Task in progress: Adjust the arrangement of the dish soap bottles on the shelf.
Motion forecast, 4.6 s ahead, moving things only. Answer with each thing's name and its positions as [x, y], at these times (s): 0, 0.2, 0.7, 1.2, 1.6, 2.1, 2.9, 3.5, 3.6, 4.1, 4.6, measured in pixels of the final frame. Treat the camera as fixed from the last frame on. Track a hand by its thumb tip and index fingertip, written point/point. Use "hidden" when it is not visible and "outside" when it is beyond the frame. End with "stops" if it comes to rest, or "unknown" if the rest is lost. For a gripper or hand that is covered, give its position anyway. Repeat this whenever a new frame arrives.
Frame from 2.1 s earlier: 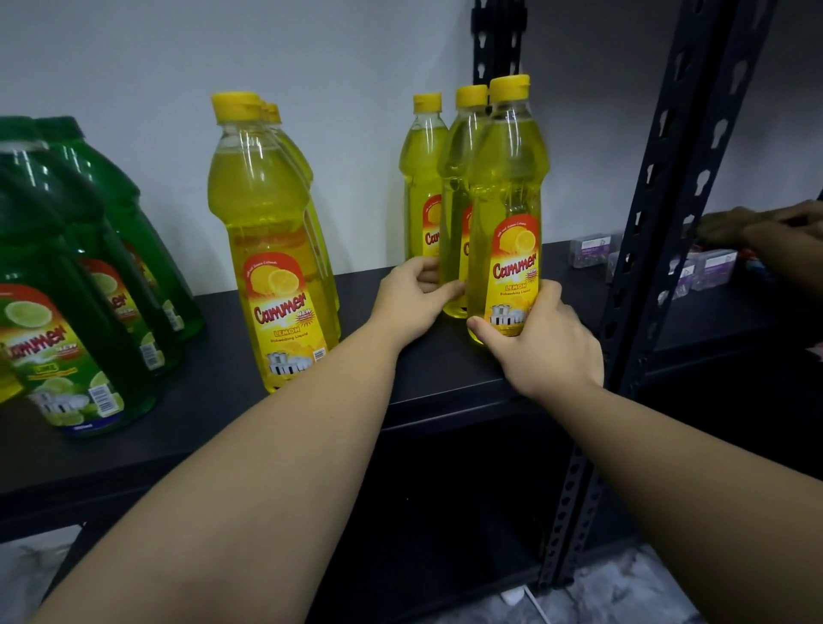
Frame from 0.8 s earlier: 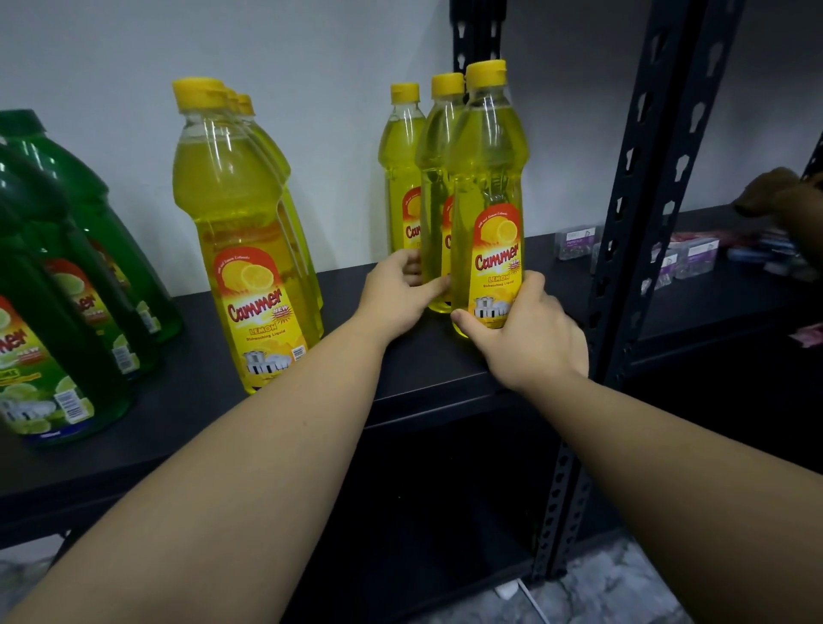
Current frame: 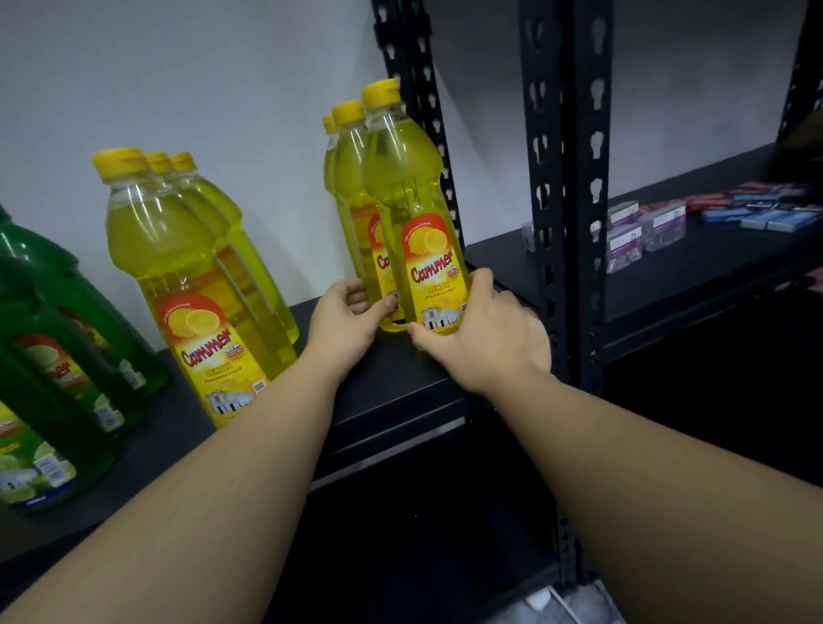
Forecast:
yellow dish soap bottle: [414, 212] [412, 211] [393, 220] [386, 225] [382, 226] [383, 225] [388, 230] [389, 234] stops
yellow dish soap bottle: [361, 221] [361, 220] [353, 223] hidden hidden hidden [348, 233] stops
left hand: [395, 299]/[371, 285] [394, 300]/[368, 287] [386, 302]/[367, 287] [383, 302]/[362, 285] [384, 304]/[365, 284] [385, 303]/[366, 284] [381, 304]/[362, 284] [384, 309]/[361, 289] [382, 307]/[361, 291] [371, 345]/[349, 320] [329, 422]/[332, 409]
right hand: [406, 323]/[471, 292] [413, 320]/[468, 288] [409, 325]/[455, 292] [404, 328]/[450, 292] [400, 331]/[446, 292] [400, 331]/[445, 293] [401, 333]/[442, 289] [396, 334]/[440, 286] [394, 335]/[439, 288] [396, 335]/[443, 303] [382, 377]/[437, 332]

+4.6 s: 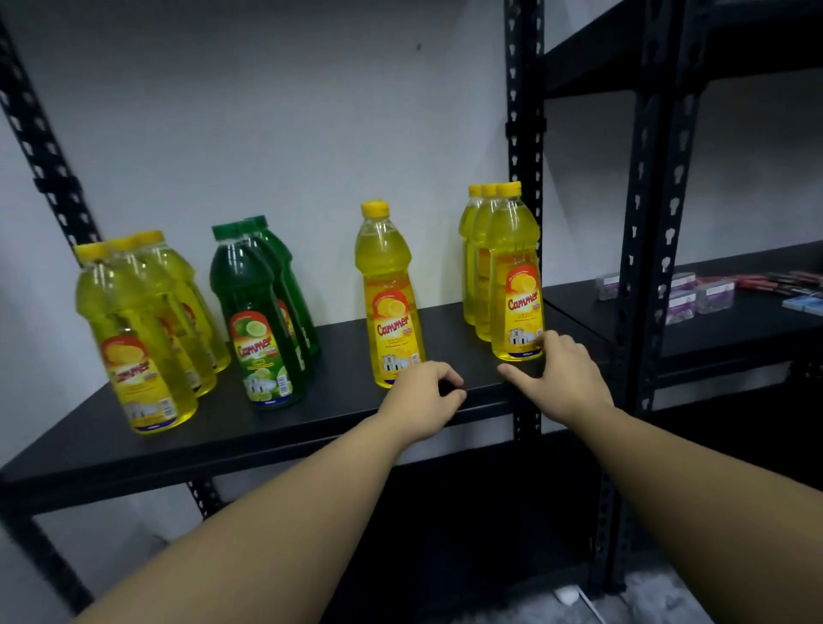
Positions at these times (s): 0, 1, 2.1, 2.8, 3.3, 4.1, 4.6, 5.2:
green dish soap bottle: [283, 304] [283, 304] [283, 304] [283, 304] [266, 303] [273, 299] [281, 299] [281, 299]
green dish soap bottle: [296, 291] [296, 291] [296, 291] [296, 291] [296, 291] [296, 291] [272, 289] [275, 287]
left hand: [462, 387]/[459, 381] [281, 400]/[231, 371] [293, 382]/[255, 357] [242, 350]/[247, 343] [262, 354]/[257, 333] [267, 351]/[262, 331] [258, 334]/[257, 328] [270, 328]/[268, 317]
right hand: [500, 364]/[536, 343] [378, 376]/[436, 330] [365, 373]/[413, 338] [282, 418]/[313, 381] [270, 427]/[309, 396] [269, 428]/[310, 399] [268, 428]/[307, 396] [266, 428]/[303, 393]

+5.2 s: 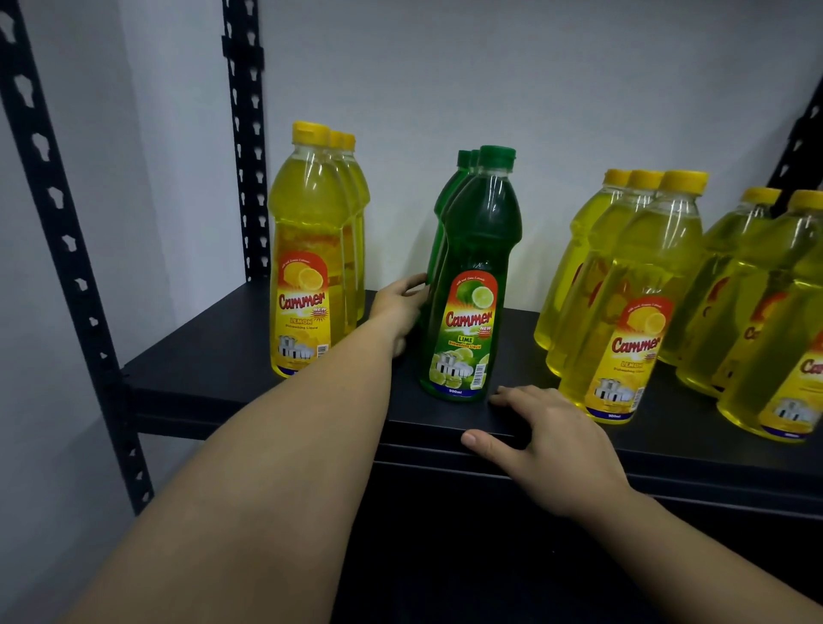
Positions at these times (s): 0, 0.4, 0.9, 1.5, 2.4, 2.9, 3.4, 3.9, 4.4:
yellow dish soap bottle: [590, 279] [590, 279] [590, 279] [590, 279] [606, 283] [615, 284] [613, 284] [623, 285] [623, 285]
yellow dish soap bottle: [567, 261] [567, 261] [567, 261] [567, 261] hidden hidden hidden [605, 273] [617, 265]
green dish soap bottle: [438, 244] [442, 244] [443, 243] [461, 247] [488, 253] stops
left hand: [429, 292]/[425, 277] [430, 293]/[430, 278] [430, 289]/[426, 276] [413, 317]/[394, 306] [640, 415]/[575, 351] [638, 408]/[592, 362] [641, 407]/[596, 363] [633, 406]/[594, 365] [643, 406]/[596, 362]
right hand: [468, 433]/[486, 391] [467, 433]/[485, 391] [466, 432]/[485, 393] [477, 439]/[495, 398] [655, 360]/[655, 356] [603, 359]/[600, 338] [599, 356]/[594, 333] [603, 331]/[610, 317] [593, 326]/[596, 308]

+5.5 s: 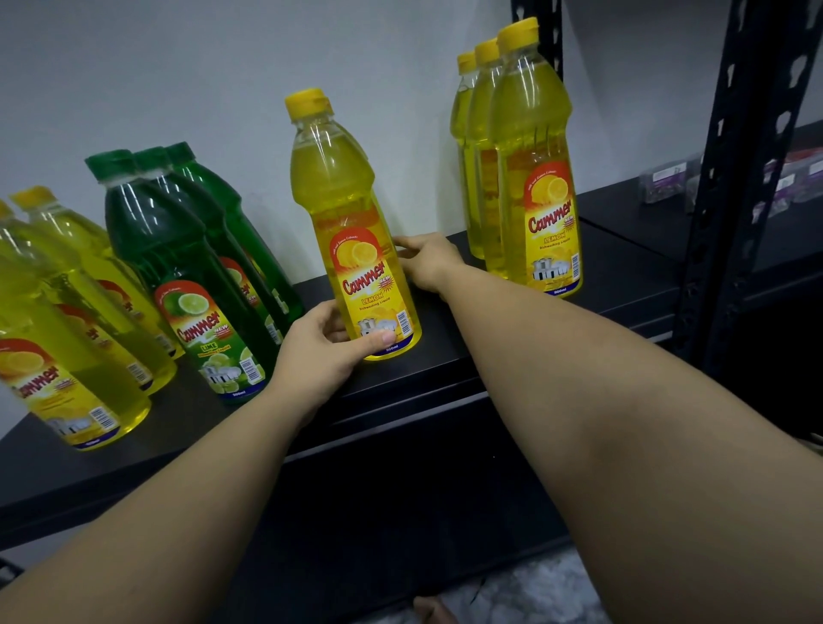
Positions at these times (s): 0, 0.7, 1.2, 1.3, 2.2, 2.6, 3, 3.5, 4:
yellow dish soap bottle: [363, 206] hidden hidden hidden [321, 207] stops
left hand: [394, 333]/[368, 303] [398, 339]/[359, 307] [354, 364]/[315, 321] [347, 367]/[308, 325] [344, 284]/[329, 263] [360, 289]/[343, 261] [342, 286]/[335, 275] [359, 316]/[348, 289] [344, 347]/[328, 321]
right hand: [388, 257]/[393, 239] [412, 270]/[429, 262] [407, 313]/[442, 278] [399, 318]/[437, 277] [350, 323]/[378, 269] [355, 321]/[386, 271] [345, 320]/[378, 267] [361, 321]/[386, 279] [383, 335]/[423, 291]

